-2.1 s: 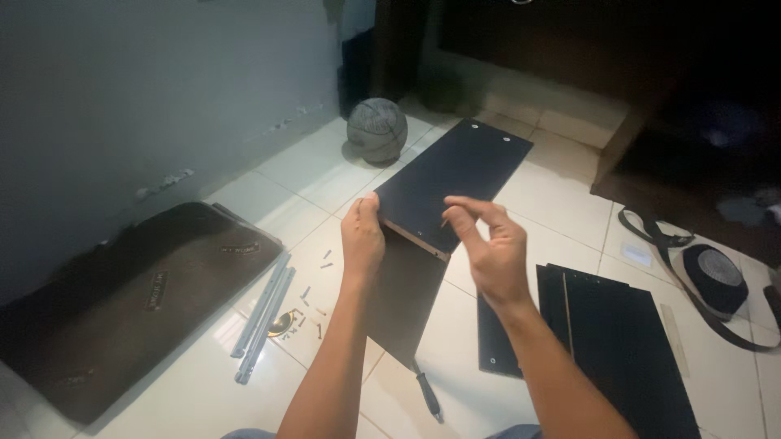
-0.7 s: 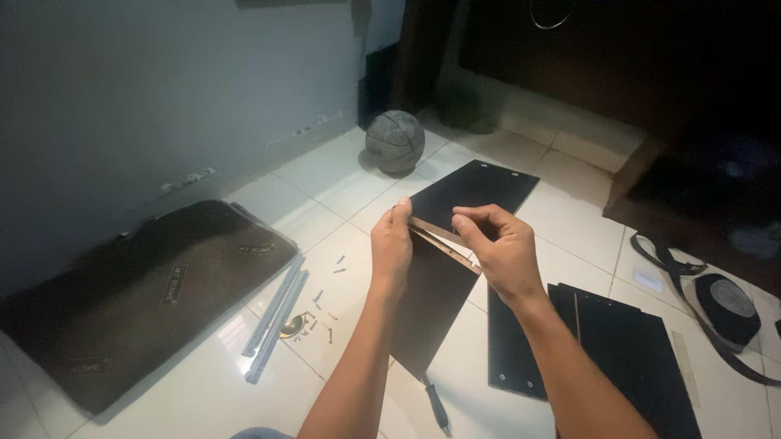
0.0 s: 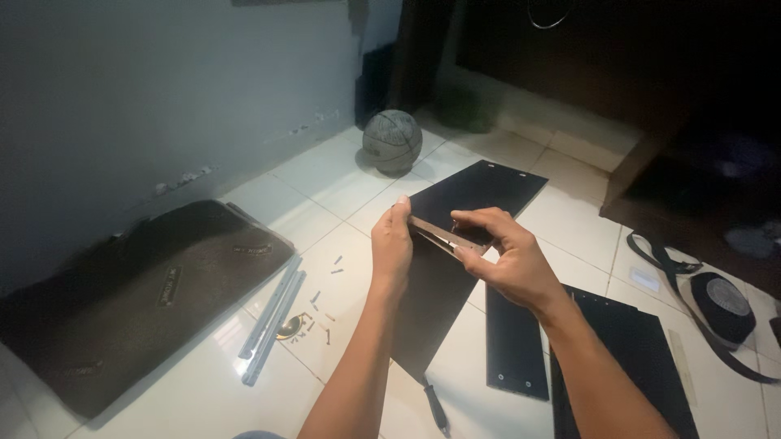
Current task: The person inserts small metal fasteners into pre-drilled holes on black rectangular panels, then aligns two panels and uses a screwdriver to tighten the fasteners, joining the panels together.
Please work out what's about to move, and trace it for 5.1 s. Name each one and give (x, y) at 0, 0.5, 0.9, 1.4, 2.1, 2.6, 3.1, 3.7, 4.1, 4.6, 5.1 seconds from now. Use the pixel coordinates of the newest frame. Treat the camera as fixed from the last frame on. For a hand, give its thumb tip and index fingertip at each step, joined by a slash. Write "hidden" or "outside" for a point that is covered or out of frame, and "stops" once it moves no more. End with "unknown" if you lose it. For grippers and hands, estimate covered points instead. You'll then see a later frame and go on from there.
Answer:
long black panel with white fittings: (478, 195) (470, 190) (465, 207) (479, 194) (478, 189) (480, 203) (498, 187) (492, 196) stops
small metal screw: (454, 227) (455, 237) (459, 239) (461, 241) (453, 244) (465, 242) (466, 239) (463, 244) (462, 245) (462, 247) (464, 239)
left hand: (401, 200)/(416, 218) (402, 200)/(418, 218) (407, 200)/(418, 220) (406, 201)/(424, 219) (402, 205)/(420, 219) (404, 200)/(419, 230) (409, 200)/(421, 223) (415, 206)/(425, 227) (417, 206)/(425, 228) (413, 200)/(425, 229) (410, 197)/(427, 224)
right hand: (459, 255)/(455, 219) (465, 240)/(458, 219) (470, 238)/(465, 222) (471, 244)/(477, 213) (489, 210)/(492, 231) (486, 215)/(484, 230) (493, 216)/(483, 233) (489, 220)/(478, 231) (486, 222)/(481, 232) (488, 225)/(479, 234) (481, 232)/(472, 244)

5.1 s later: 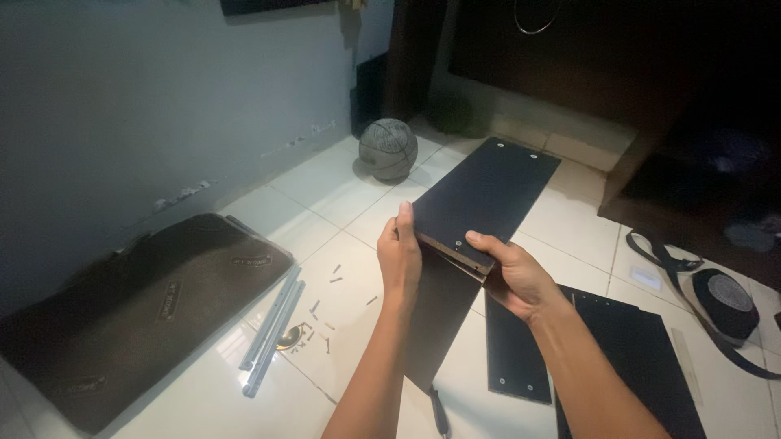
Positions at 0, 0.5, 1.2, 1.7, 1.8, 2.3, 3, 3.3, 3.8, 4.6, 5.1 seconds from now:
left hand: (403, 205)/(421, 232) (404, 207)/(418, 235) (401, 208)/(414, 235) (378, 221)/(414, 219) (381, 219)/(415, 222) (421, 219)/(423, 230) stops
right hand: (475, 238)/(466, 250) (473, 241)/(465, 254) (468, 244)/(459, 254) (473, 244)/(464, 254) (473, 243)/(464, 254) (474, 242)/(465, 253) (473, 244)/(463, 253) (472, 243)/(462, 253) (472, 241)/(459, 252) (444, 364)/(455, 363) (437, 403)/(446, 403)

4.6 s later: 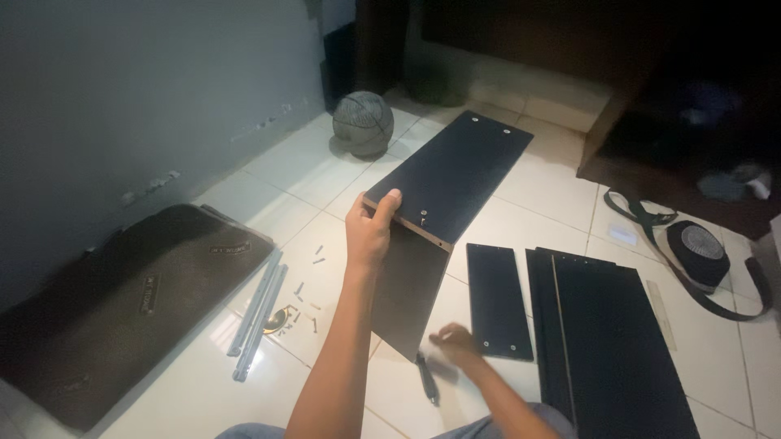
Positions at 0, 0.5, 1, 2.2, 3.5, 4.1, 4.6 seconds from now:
long black panel with white fittings: (450, 174) (451, 175) (452, 175) (439, 187) (446, 191) stops
black-handled screwdriver: (427, 378) (425, 366) (513, 272) (493, 114) (440, 124) stops
right hand: (430, 335)/(441, 333) (425, 373)/(434, 372) (501, 271)/(505, 272) (504, 110)/(479, 87) (461, 126)/(429, 125) (467, 122)/(424, 106) (448, 123)/(435, 121)

